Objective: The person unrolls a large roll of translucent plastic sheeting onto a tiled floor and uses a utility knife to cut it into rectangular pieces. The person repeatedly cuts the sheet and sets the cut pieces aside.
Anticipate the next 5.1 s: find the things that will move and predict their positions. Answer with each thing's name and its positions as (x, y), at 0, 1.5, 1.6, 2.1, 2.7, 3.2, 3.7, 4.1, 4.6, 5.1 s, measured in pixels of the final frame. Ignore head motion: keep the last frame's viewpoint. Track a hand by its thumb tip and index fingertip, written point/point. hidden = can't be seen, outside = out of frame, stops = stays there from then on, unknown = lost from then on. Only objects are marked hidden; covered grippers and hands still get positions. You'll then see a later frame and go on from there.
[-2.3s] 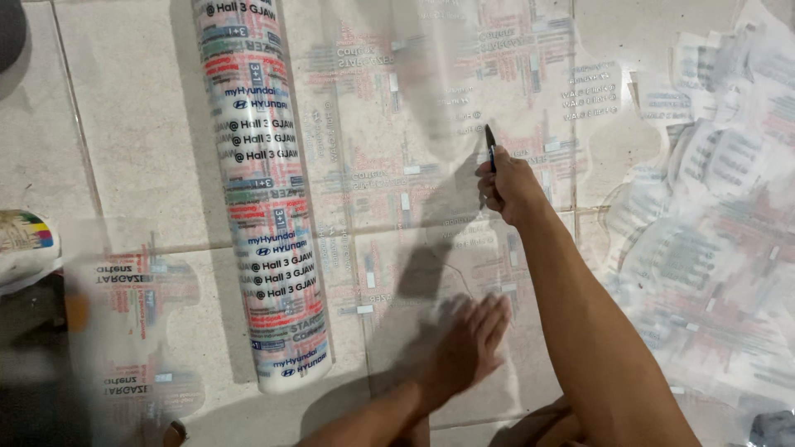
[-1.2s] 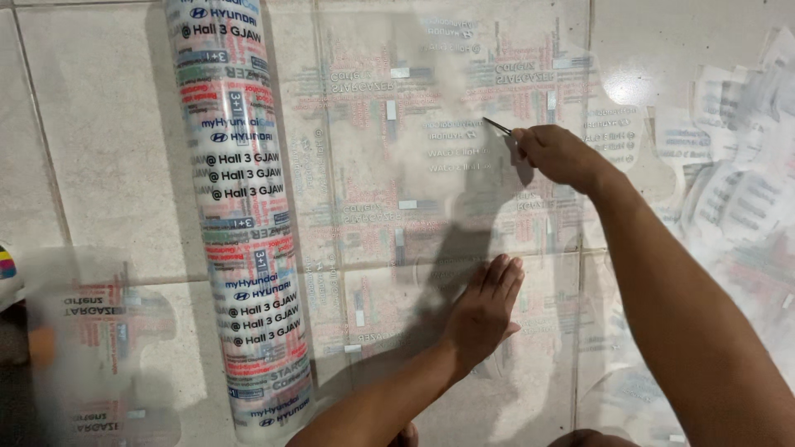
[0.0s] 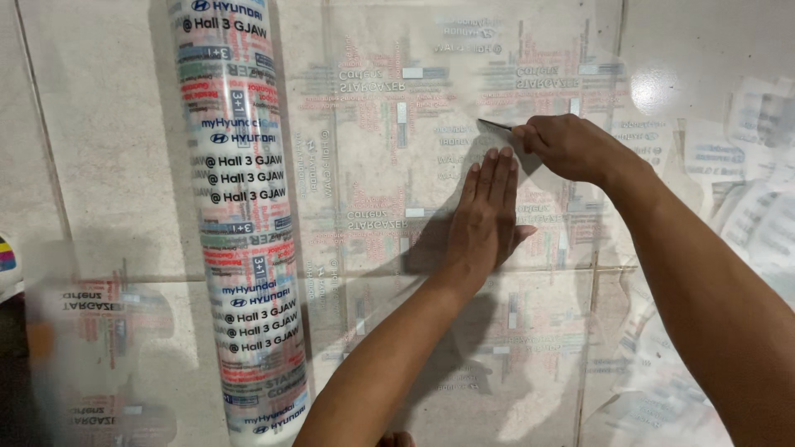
small dark cutting snips: (499, 127) (443, 65) (435, 62) outside (661, 300) (676, 275) outside (720, 383) (507, 404) (520, 404)
cut plastic piece with wavy edges: (571, 230) (571, 230) (571, 230) (571, 230) (571, 230) (609, 259) outside outside stops
left hand: (537, 237)/(517, 170) (533, 235)/(513, 167) (534, 235)/(512, 167) (530, 236)/(509, 173) (515, 298)/(505, 241) (520, 384)/(513, 338) outside outside outside outside/(362, 443)
right hand: (521, 133)/(530, 160) (465, 74)/(480, 109) (456, 69)/(458, 112) (460, 4)/(438, 41) (648, 306)/(629, 302) (666, 288)/(667, 289) outside (712, 396)/(693, 389) (491, 417)/(504, 436) (504, 417)/(512, 436)

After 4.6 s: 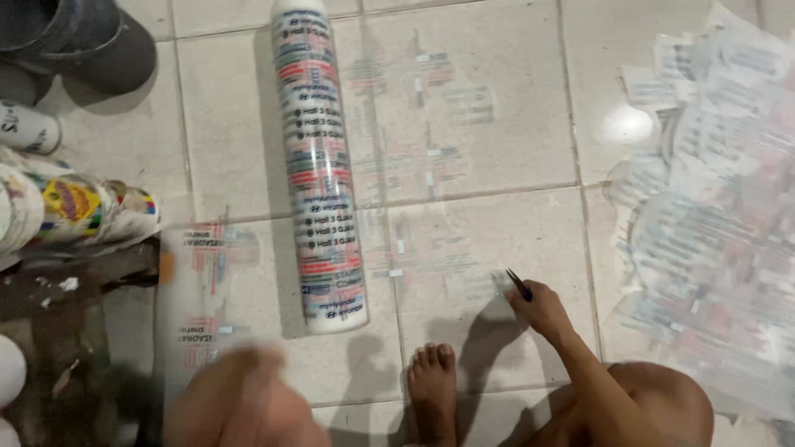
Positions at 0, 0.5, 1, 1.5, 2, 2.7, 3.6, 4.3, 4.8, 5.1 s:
roll of printed translucent plastic sheeting: (318, 161) (315, 159) (306, 165) (303, 170) (311, 157) (325, 160) stops
small dark cutting snips: (519, 286) (529, 283) (592, 262) (620, 277) (718, 266) (610, 320) (489, 323) (484, 257) (476, 197) (476, 173)
left hand: (442, 358)/(441, 358) (414, 350)/(405, 339) (335, 307)/(334, 304) (316, 339)/(291, 336) (315, 308)/(314, 310) (388, 349)/(383, 370) (470, 342)/(477, 312) (476, 338)/(477, 310) (469, 339)/(475, 303) (468, 334)/(475, 300)
right hand: (508, 299)/(521, 312) (518, 296)/(528, 311) (576, 276)/(586, 291) (604, 292)/(619, 304) (688, 283)/(691, 296) (603, 333)/(602, 323) (495, 332)/(478, 347) (489, 264)/(475, 282) (484, 204)/(470, 219) (484, 179)/(472, 196)

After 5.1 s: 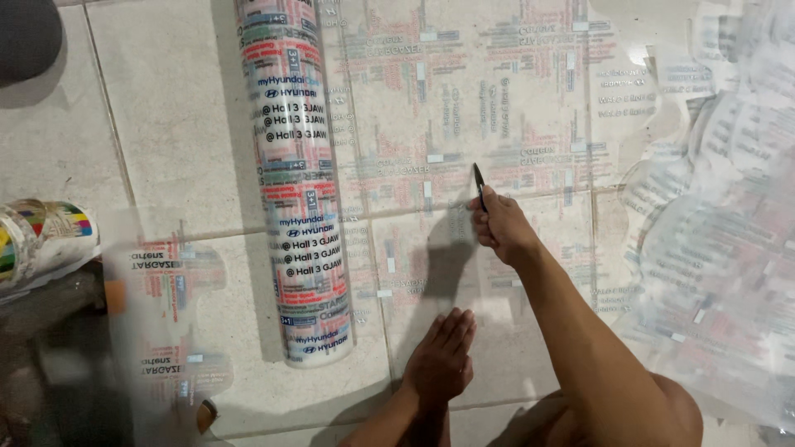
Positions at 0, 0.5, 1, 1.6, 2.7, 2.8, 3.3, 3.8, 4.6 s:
small dark cutting snips: (479, 185) (475, 119) (472, 60) hidden (582, 229) (577, 233) (783, 287) (779, 315) outside
cut plastic piece with one straight edge: (547, 168) (547, 168) (547, 168) (547, 168) (538, 179) (549, 183) (714, 239) (749, 262) (787, 270)
left hand: (468, 367)/(476, 330) (468, 361)/(475, 326) (469, 353)/(474, 322) (471, 349)/(474, 322) (502, 365)/(505, 326) (505, 366)/(508, 327) (499, 367)/(510, 335) (577, 337)/(564, 355) (567, 329)/(556, 312)
right hand: (489, 192)/(474, 213) (485, 125)/(469, 147) (482, 66)/(466, 90) outside (583, 252)/(591, 250) (586, 256)/(593, 247) outside/(787, 319) outside (794, 356)/(782, 359)

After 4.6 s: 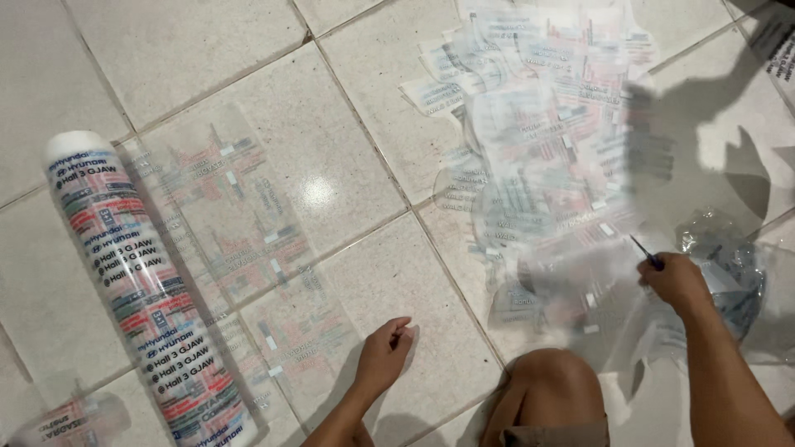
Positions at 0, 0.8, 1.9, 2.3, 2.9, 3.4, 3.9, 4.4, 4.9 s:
roll of printed translucent plastic sheeting: (147, 298) (146, 293) (133, 320) (170, 286) (136, 320) (133, 309) (142, 319) stops
small dark cutting snips: (647, 253) (453, 318) (430, 318) (471, 302) (489, 296) (529, 281) (522, 282) (452, 364) (447, 347)
cut plastic piece with one straight edge: (565, 211) (544, 208) stops
left hand: (411, 337)/(411, 324) outside outside (259, 430)/(275, 420) outside (229, 430)/(246, 416) outside (408, 422)/(405, 381) (431, 400)/(429, 357)
right hand: (647, 274)/(644, 280) (449, 333)/(447, 348) (417, 337)/(440, 351) (462, 322)/(483, 334) (477, 311)/(493, 327) (516, 299)/(534, 314) (514, 295)/(529, 307) (459, 369)/(455, 384) (457, 355)/(455, 372)

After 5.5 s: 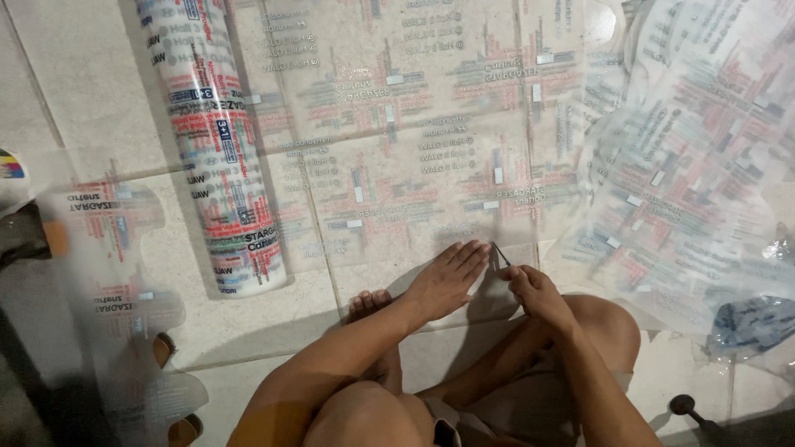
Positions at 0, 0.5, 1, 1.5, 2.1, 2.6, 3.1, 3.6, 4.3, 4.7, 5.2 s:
small dark cutting snips: (504, 258) (494, 241) (479, 223) (454, 203) (434, 184) (404, 160) (399, 137) (415, 129) (435, 89) (448, 73) (469, 40)
left hand: (471, 305)/(488, 266) (467, 306)/(483, 269) (469, 305)/(473, 275) (469, 308)/(481, 267) (466, 310)/(483, 265) (456, 258)/(478, 264) (443, 268)/(448, 266) (450, 285)/(444, 291) (468, 302)/(482, 262) (467, 299)/(480, 260) (470, 280)/(481, 238)
right hand: (513, 270)/(503, 285) (505, 256)/(500, 276) (494, 234)/(498, 247) (468, 218)/(461, 237) (446, 195)/(453, 211) (415, 172)/(399, 191) (408, 152)/(389, 156) (424, 141)/(407, 140) (443, 104)/(428, 122) (454, 83)/(440, 89) (480, 52)/(463, 72)

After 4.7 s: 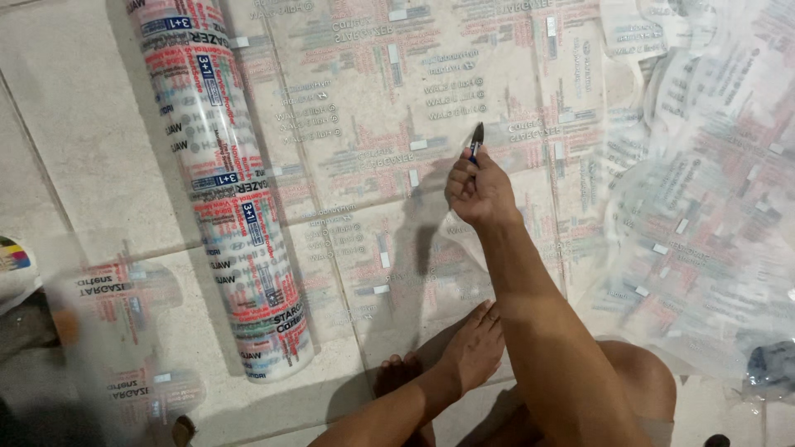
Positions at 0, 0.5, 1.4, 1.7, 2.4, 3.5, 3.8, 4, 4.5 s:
small dark cutting snips: (476, 144) (499, 115) (496, 77) (494, 59) (487, 48) (449, 22) (440, 9) (435, 4) outside
left hand: (503, 365)/(514, 324) (509, 352)/(518, 306) (495, 180)/(488, 133) (496, 183)/(492, 138) (497, 184)/(491, 141) (509, 147)/(494, 94) stops
right hand: (482, 152)/(470, 161) (509, 125)/(494, 146) (508, 82)/(496, 108) (507, 63)/(499, 93) (512, 50)/(517, 76) (463, 30)/(457, 62) (459, 15)/(467, 46) (458, 7)/(471, 34) outside/(404, 25)

